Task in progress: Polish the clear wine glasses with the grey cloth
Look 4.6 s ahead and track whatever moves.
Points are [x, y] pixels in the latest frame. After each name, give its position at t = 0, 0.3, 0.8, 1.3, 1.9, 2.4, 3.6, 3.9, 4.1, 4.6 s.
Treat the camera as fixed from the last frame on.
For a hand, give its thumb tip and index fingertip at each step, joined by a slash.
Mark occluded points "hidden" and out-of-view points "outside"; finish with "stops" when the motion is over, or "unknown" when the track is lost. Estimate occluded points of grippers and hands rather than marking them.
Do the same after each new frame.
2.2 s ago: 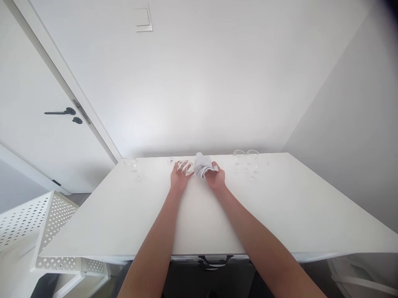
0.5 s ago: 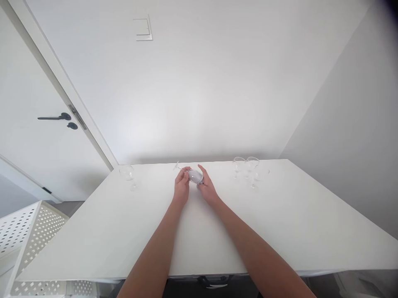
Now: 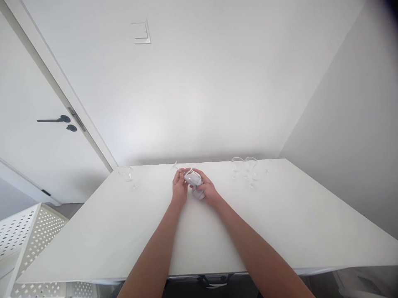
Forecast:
grey cloth: [195, 182] [200, 182] [199, 181] [211, 177] [209, 173] [205, 174] [215, 173] [213, 175] [207, 173] [201, 170]
clear wine glass: [187, 174] [190, 175] [190, 175] [197, 182] [199, 174] [202, 180] [211, 179] [209, 178] [206, 179] [205, 174]
left hand: [184, 172]/[187, 172] [187, 173]/[189, 174] [188, 173]/[191, 174] [190, 174]/[197, 178] [197, 179]/[199, 175] [204, 184]/[203, 180] [204, 186]/[205, 187] [206, 185]/[206, 185] [207, 183]/[205, 186] [200, 181]/[196, 181]
right hand: [199, 188]/[195, 169] [201, 186]/[200, 167] [202, 187]/[199, 168] [211, 179]/[211, 169] [216, 170]/[211, 168] [207, 172]/[204, 173] [209, 171]/[210, 173] [217, 168]/[212, 169] [213, 169]/[204, 173] [201, 172]/[201, 170]

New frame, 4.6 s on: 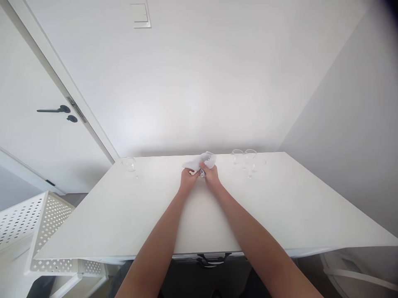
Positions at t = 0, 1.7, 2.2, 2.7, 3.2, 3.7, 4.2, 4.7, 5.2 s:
grey cloth: [201, 162] [194, 182] [189, 185] [188, 186] [201, 171] stops
clear wine glass: [205, 166] [190, 167] [188, 167] [187, 168] [184, 166] [185, 164] [189, 165] stops
left hand: [199, 172]/[196, 173] [180, 159]/[191, 162] [180, 159]/[190, 163] [183, 159]/[190, 162] [181, 160]/[186, 158] [188, 163]/[183, 157] [194, 168]/[189, 159] stops
right hand: [201, 163]/[201, 162] [191, 171]/[189, 178] [190, 173]/[188, 179] [190, 173]/[189, 178] [208, 162]/[206, 167] [201, 164]/[201, 163] [199, 170]/[200, 168] stops

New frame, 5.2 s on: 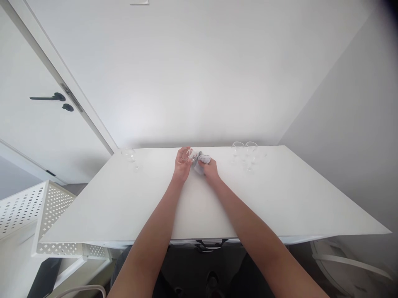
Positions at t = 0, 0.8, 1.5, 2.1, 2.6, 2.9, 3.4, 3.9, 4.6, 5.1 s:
grey cloth: [201, 162] [199, 173] [197, 176] [233, 187] [234, 185] [234, 186] [216, 194] [147, 197] [141, 167] [196, 167]
clear wine glass: [188, 156] [186, 157] [201, 158] [237, 160] stops
clear wine glass: [131, 158] [131, 158] [131, 158] [131, 158] [131, 158] [131, 158] [131, 158] [131, 158] [135, 155] [194, 152]
left hand: [192, 159]/[187, 150] [184, 153]/[181, 147] [189, 152]/[195, 149] [189, 152]/[191, 166] [198, 158]/[190, 167] [199, 158]/[191, 167] [194, 156]/[188, 166] [181, 155]/[180, 166] [179, 155]/[180, 163] [189, 153]/[190, 150]
right hand: [199, 160]/[200, 159] [199, 168]/[201, 170] [200, 180]/[200, 176] [236, 185]/[233, 176] [236, 182]/[235, 173] [236, 182]/[235, 172] [220, 195]/[218, 189] [156, 195]/[139, 180] [137, 154]/[137, 152] [202, 152]/[202, 155]

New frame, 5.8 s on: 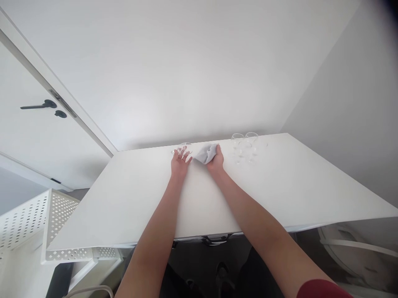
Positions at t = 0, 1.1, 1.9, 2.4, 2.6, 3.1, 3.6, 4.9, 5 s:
grey cloth: [206, 154] [200, 146] [188, 154] [190, 158] [189, 155] [193, 157] [191, 155] [192, 157] [191, 158]
left hand: [176, 149]/[181, 150] [171, 148]/[176, 148] [176, 148]/[182, 147] [176, 148]/[179, 147] [184, 149]/[181, 147] [186, 150]/[182, 149] [178, 148]/[187, 147] [172, 149]/[190, 146] [170, 149]/[188, 146]
right hand: [219, 145]/[214, 146] [204, 147]/[202, 145] [189, 161]/[194, 140] [190, 161]/[190, 142] [189, 165]/[188, 143] [197, 157]/[198, 139] [193, 161]/[194, 140] [192, 153]/[192, 142] [190, 154]/[189, 145]

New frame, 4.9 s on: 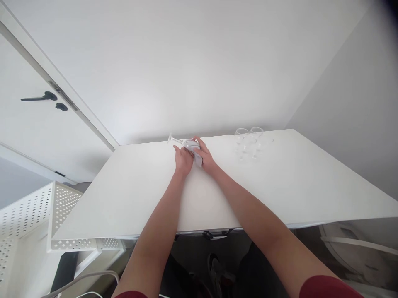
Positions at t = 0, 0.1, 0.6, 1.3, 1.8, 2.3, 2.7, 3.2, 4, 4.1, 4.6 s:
grey cloth: [194, 151] [193, 152] [192, 156] [189, 158] [190, 158] [190, 159] [188, 156] [182, 156] [207, 148] [210, 147] [212, 145]
clear wine glass: [184, 144] [182, 146] [184, 156] [179, 154] [180, 154] [179, 155] [179, 151] [173, 154] [198, 149] [200, 150] [209, 153]
left hand: [174, 143]/[192, 140] [172, 143]/[191, 140] [176, 142]/[190, 140] [168, 146]/[179, 151] [170, 146]/[179, 153] [169, 147]/[178, 155] [169, 146]/[181, 147] [170, 147]/[173, 151] [201, 151]/[197, 143] [196, 147]/[197, 145] [210, 157]/[211, 156]
right hand: [194, 148]/[194, 136] [193, 149]/[191, 139] [194, 148]/[187, 145] [190, 152]/[186, 147] [191, 151]/[187, 147] [190, 152]/[186, 147] [187, 155]/[186, 143] [183, 164]/[182, 144] [209, 141]/[212, 139] [212, 140]/[214, 139] [213, 140]/[215, 139]

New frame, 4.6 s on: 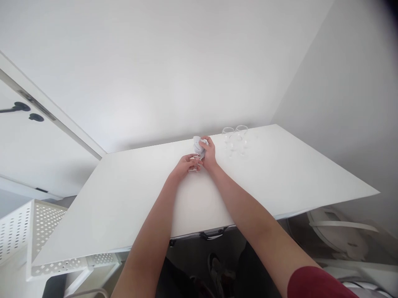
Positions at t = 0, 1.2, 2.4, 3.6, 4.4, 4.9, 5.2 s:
grey cloth: [200, 147] [188, 147] [192, 147] [196, 153] [200, 151] [196, 153] [196, 156]
clear wine glass: [198, 155] [178, 148] [187, 152] [189, 153] stops
left hand: [199, 158]/[200, 157] [176, 146]/[183, 145] [184, 149]/[190, 153] [192, 153]/[194, 156] [193, 156]/[190, 164] [191, 163]/[190, 167] [194, 159]/[190, 164]
right hand: [201, 141]/[203, 140] [197, 154]/[198, 143] [198, 141]/[196, 141] [196, 149]/[192, 137] [202, 141]/[197, 134] [197, 143]/[199, 141] [197, 142]/[194, 142]

